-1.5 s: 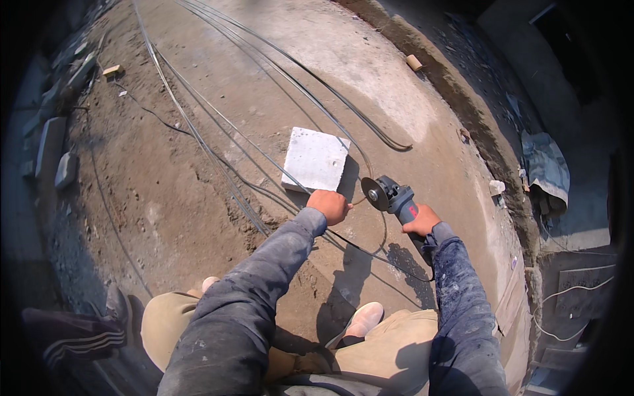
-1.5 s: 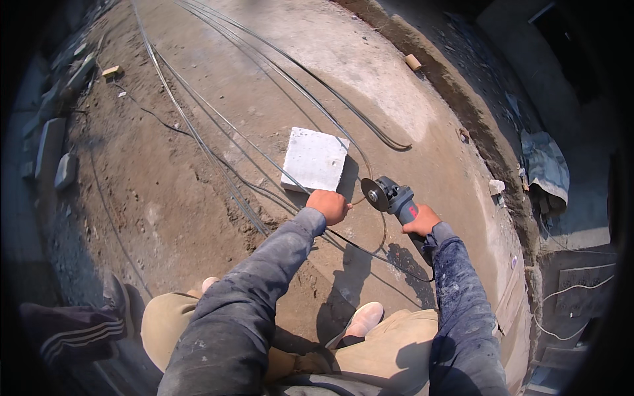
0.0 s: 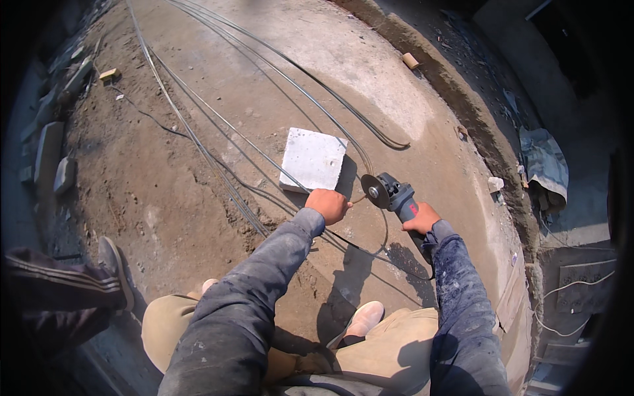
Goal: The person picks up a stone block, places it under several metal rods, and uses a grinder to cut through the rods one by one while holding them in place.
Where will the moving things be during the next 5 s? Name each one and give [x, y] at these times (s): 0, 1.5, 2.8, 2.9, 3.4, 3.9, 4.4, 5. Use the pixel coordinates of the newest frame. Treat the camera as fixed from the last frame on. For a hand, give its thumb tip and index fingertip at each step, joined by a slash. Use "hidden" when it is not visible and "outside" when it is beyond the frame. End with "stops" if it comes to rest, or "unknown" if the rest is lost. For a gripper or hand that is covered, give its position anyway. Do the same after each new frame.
grey angle grinder: [399, 200] [404, 201] [407, 201] [409, 200] [421, 198] [441, 200] [459, 208] [458, 216]
long metal rod with bent end: [292, 83] [291, 81] [272, 102] [270, 102] [270, 101] [277, 108] stops
left hand: [350, 205]/[336, 209] [353, 205]/[338, 208] [353, 206]/[340, 208] [351, 207]/[339, 208] [342, 212]/[337, 210] [349, 182]/[350, 178] [425, 262]/[440, 224] [424, 256]/[438, 217]
right hand: [404, 227]/[410, 215] [405, 229]/[412, 218] [408, 227]/[412, 217] [409, 225]/[413, 216] [416, 221]/[420, 214] [434, 210]/[431, 209] [454, 206]/[443, 204] [456, 207]/[444, 208]

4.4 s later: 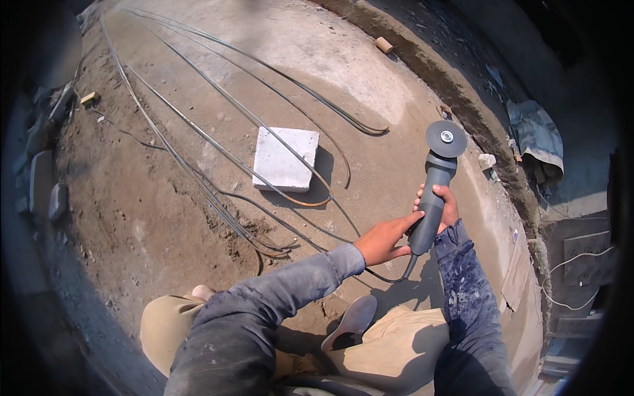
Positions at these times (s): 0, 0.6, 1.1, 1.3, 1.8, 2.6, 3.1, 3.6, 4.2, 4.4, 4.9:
grey angle grinder: [435, 188] [439, 196] [415, 189] [406, 181] [396, 183] [375, 243] [371, 245] [367, 247] [372, 251] stops
metal rod with rusty curved tip: [208, 139] [208, 139] [208, 139] [208, 139] [208, 139] [208, 139] [208, 139] [208, 139] [222, 146] [213, 148] [219, 148]
long metal rod with bent end: [243, 107] [243, 107] [243, 107] [243, 107] [243, 107] [243, 107] [243, 107] [243, 107] [264, 119] [264, 117] [271, 115]
left hand: [409, 250]/[420, 208] [406, 244]/[418, 201] [422, 235]/[413, 225] [418, 232]/[410, 222] [406, 234]/[396, 221] [349, 279]/[337, 265] [340, 281]/[334, 260] [346, 256]/[340, 247] [296, 203]/[293, 198] [291, 210]/[285, 201] [287, 214]/[280, 207]
right hand: [435, 187]/[424, 186] [438, 187]/[426, 191] [410, 197]/[400, 201] [402, 195]/[393, 200] [397, 192]/[389, 200] [407, 213]/[407, 213] [398, 240]/[399, 233] [384, 234]/[384, 221] [325, 187]/[322, 193] [321, 187]/[318, 192] [320, 189]/[318, 189]

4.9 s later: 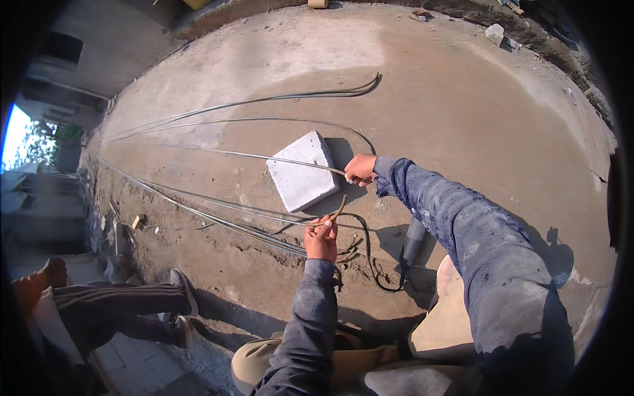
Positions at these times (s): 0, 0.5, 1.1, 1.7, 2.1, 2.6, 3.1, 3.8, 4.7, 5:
metal rod with rusty curved tip: [238, 206] [223, 213] [219, 213] [240, 213] [240, 213] [240, 213] hidden hidden hidden hidden
long metal rod with bent end: [253, 155] [227, 161] [247, 114] [247, 114] [247, 114] [247, 114] hidden hidden hidden hidden
bundle of long metal rods: [218, 221] [218, 221] [218, 221] [224, 222] [227, 225] [236, 225] [229, 228] [232, 221] [210, 217] [212, 207]
left hand: [326, 223]/[317, 220] [334, 235]/[326, 231] [337, 236]/[329, 233] [315, 243]/[313, 247] [296, 252]/[294, 254] [304, 249]/[308, 253] [303, 254]/[310, 258] [316, 246]/[315, 253] [311, 239]/[315, 244] [311, 232]/[312, 233]
right hand: [345, 180]/[346, 180] [356, 161]/[347, 166] [382, 135]/[380, 125] [398, 146]/[394, 139] [402, 152]/[397, 149] [362, 200]/[352, 197] [332, 261]/[329, 252] [327, 254]/[324, 247] [310, 245]/[306, 234] [296, 239]/[295, 225]

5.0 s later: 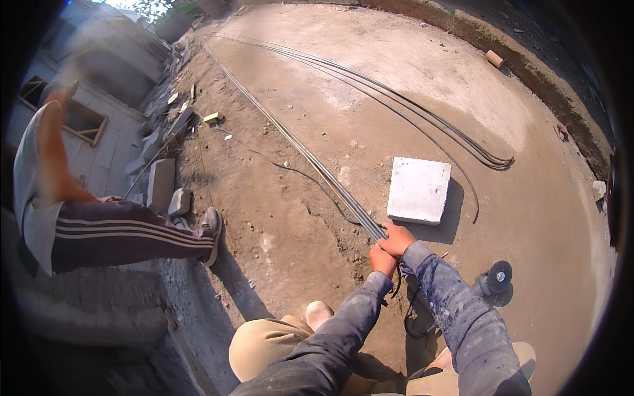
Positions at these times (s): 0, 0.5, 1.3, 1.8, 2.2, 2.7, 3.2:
grey angle grinder: [489, 285] [489, 285] [489, 285] [470, 297] [482, 292] hidden hidden
bundle of long metal rods: [307, 156] [322, 147] [376, 98] stops
left hand: [392, 243]/[391, 244] [391, 241]/[398, 246] [393, 257]/[397, 260] [422, 271]/[421, 278] [466, 313]/[464, 294] unknown
right hand: [379, 241]/[384, 227] [387, 221]/[396, 216] [462, 283]/[452, 268] [468, 299]/[463, 297] [476, 315]/[473, 312] unknown

